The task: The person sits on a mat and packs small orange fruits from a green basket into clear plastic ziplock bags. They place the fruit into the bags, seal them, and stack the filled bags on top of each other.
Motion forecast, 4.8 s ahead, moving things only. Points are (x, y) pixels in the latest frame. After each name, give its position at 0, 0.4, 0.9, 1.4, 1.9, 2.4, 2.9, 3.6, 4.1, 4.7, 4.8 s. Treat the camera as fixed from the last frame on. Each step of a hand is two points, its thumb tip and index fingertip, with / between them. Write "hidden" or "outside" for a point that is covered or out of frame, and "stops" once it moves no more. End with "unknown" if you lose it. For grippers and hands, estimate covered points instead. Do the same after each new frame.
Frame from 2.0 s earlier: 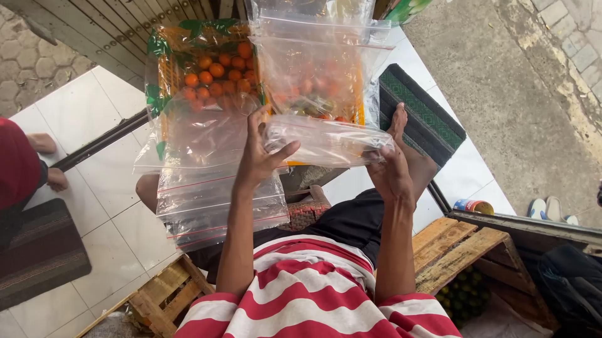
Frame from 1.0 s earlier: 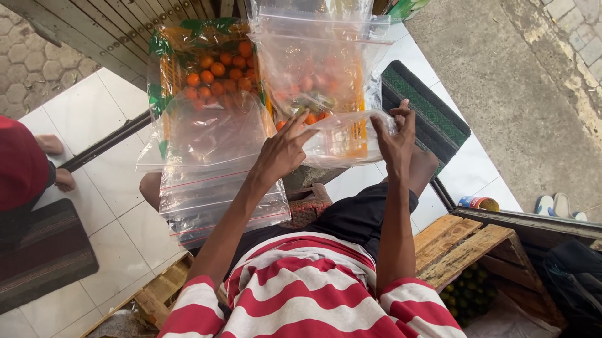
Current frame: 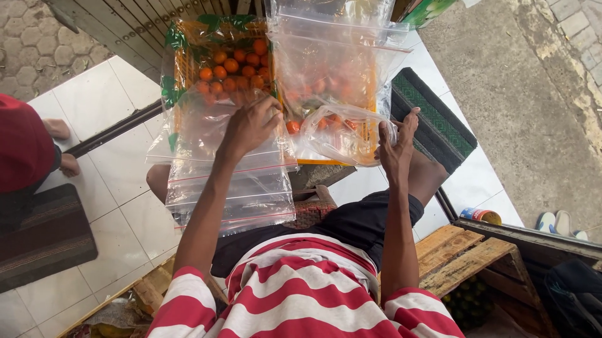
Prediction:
clear ziplock bag: (342, 135) (338, 134) (329, 134) (328, 128) (325, 125) (328, 127) (330, 129) (330, 134) stops
small orange fruit: hidden hidden hidden hidden hidden (255, 46) (319, 124) (320, 123) hidden hidden hidden
left hand: (279, 119)/(279, 112) (219, 94)/(221, 95) (204, 78)/(201, 61) (204, 75)/(202, 71) (208, 78)/(202, 63) (265, 58)/(249, 33) (311, 131)/(326, 116) (319, 126)/(318, 117) (318, 140)/(314, 128) (310, 133)/(308, 133) (309, 130)/(310, 132)
right hand: (379, 122)/(387, 121) (377, 122)/(381, 125) (368, 118)/(372, 120) (368, 110)/(367, 116) (363, 108)/(362, 114) (365, 113)/(365, 117) (363, 116)/(363, 120) (353, 122)/(354, 126) (355, 127)/(355, 130) (347, 123)/(352, 124) (351, 123)/(357, 123)

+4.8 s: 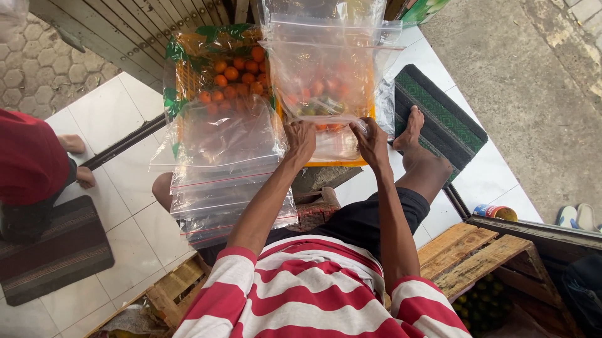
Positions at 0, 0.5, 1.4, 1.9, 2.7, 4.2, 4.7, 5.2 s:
clear ziplock bag: (331, 139) (330, 137) (330, 136) (322, 137) (320, 130) (330, 139) (332, 138) (322, 136)
left hand: (310, 133)/(311, 135) (306, 132)/(306, 132) (307, 139)/(308, 139) (211, 77)/(213, 74) (227, 81)/(213, 78) (314, 138)/(312, 146) (326, 151)/(327, 147) (225, 71)/(221, 59)
right hand: (348, 123)/(355, 123) (348, 122)/(354, 118) (350, 127)/(358, 113) (350, 126)/(351, 117) (349, 119)/(350, 112) (353, 128)/(354, 123) stops

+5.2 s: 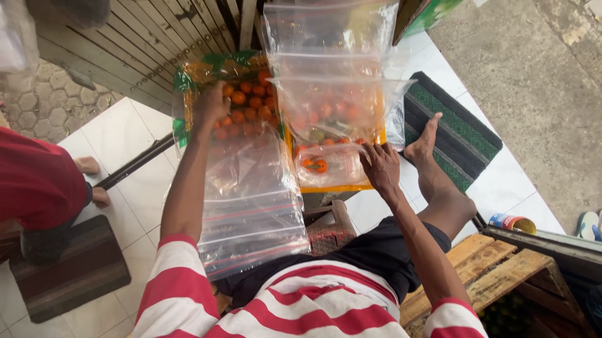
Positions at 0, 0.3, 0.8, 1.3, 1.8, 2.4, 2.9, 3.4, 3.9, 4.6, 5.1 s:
small orange fruit: hidden hidden (235, 92) (310, 125) (324, 147) (334, 164) stops
small orange fruit: hidden hidden hidden (228, 93) (228, 93) (228, 93) (228, 93) (227, 87) (225, 90) (332, 156) (348, 163)
left hand: (231, 99)/(227, 86) (243, 94)/(239, 83) (244, 96)/(231, 93) (319, 141)/(309, 120) (334, 163)/(345, 160) (334, 172)/(332, 162) (228, 96)/(220, 89) (236, 90)/(220, 82) (233, 96)/(220, 83) (335, 168)/(331, 153) (347, 171)/(352, 157)

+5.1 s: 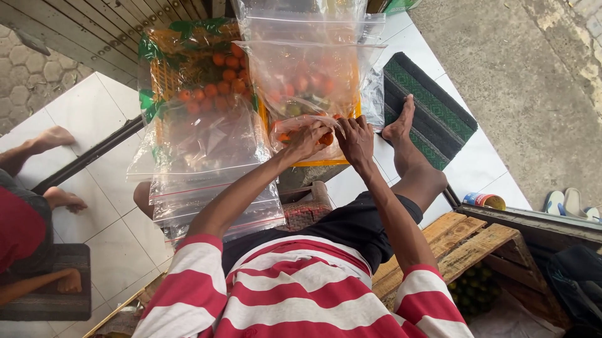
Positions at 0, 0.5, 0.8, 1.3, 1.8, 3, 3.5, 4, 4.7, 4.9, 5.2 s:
small orange fruit: hidden hidden hidden hidden hidden (297, 111) (323, 140) (333, 135) stops
left hand: (325, 146)/(330, 131) (337, 141)/(335, 130) (293, 131)/(290, 133) (229, 65)/(222, 65) (229, 70)/(221, 79) (301, 123)/(297, 98) (328, 146)/(323, 134) (340, 143)/(338, 127) (321, 141)/(320, 131) (309, 141)/(307, 135) (296, 135)/(290, 136)
right hand: (334, 128)/(337, 123) (332, 129)/(337, 125) (334, 127)/(336, 122) (333, 120)/(334, 114) (336, 123)/(335, 117) (332, 133)/(332, 121) (340, 131)/(343, 123) (339, 131)/(338, 127) (347, 133)/(341, 135) (343, 130)/(343, 129) (335, 145)/(339, 130)

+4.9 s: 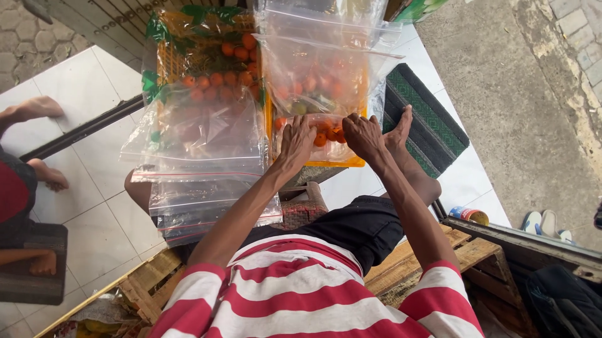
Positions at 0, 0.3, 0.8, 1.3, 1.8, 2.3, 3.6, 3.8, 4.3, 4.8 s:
left hand: (312, 140)/(311, 133) (301, 132)/(295, 133) (293, 127)/(290, 131) (296, 137)/(294, 141) (291, 136)/(299, 136) (293, 133)/(299, 136) (291, 125)/(285, 127) (292, 120)/(286, 121) (303, 111)/(291, 110) (301, 114)/(296, 111)
right hand: (347, 131)/(346, 130) (337, 146)/(342, 132) (340, 145)/(345, 129) (346, 132)/(347, 130) (348, 138)/(347, 130) (336, 137)/(343, 131) (357, 139)/(366, 144) (355, 144)/(357, 143) (362, 125)/(364, 141) (361, 142)/(364, 143)

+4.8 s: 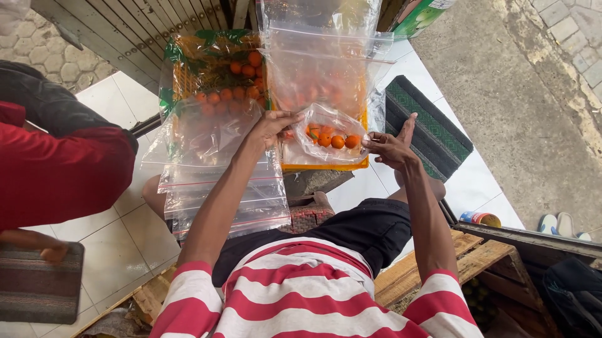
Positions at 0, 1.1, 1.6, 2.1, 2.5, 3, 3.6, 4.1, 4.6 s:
clear ziplock bag: (326, 134) (324, 147) (323, 143) (324, 141) stops
small orange fruit: (325, 140) hidden (321, 146) (320, 145) (321, 143) (318, 145) (308, 149) (319, 148) (319, 148)
small orange fruit: (338, 142) hidden (334, 147) (333, 147) (334, 144) (331, 145) (321, 151) (332, 147) (333, 148)
small orange fruit: (353, 141) hidden (348, 147) (348, 146) (350, 144) (346, 146) (334, 152) (346, 146) (347, 147)
left hand: (304, 118)/(299, 116) (279, 127)/(282, 127) (291, 132)/(285, 126) (300, 133)/(290, 132) (302, 122)/(297, 127) (299, 133)/(291, 128) (282, 129)/(280, 127) (294, 127)/(284, 126) (288, 127)/(285, 127)
right hand: (362, 142)/(365, 142) (371, 148)/(376, 145) (360, 146)/(367, 146) (370, 150)/(370, 147) (371, 138)/(372, 140) (366, 145)/(369, 144) (376, 141)/(383, 138) (375, 141)/(373, 142) (375, 152)/(374, 145)

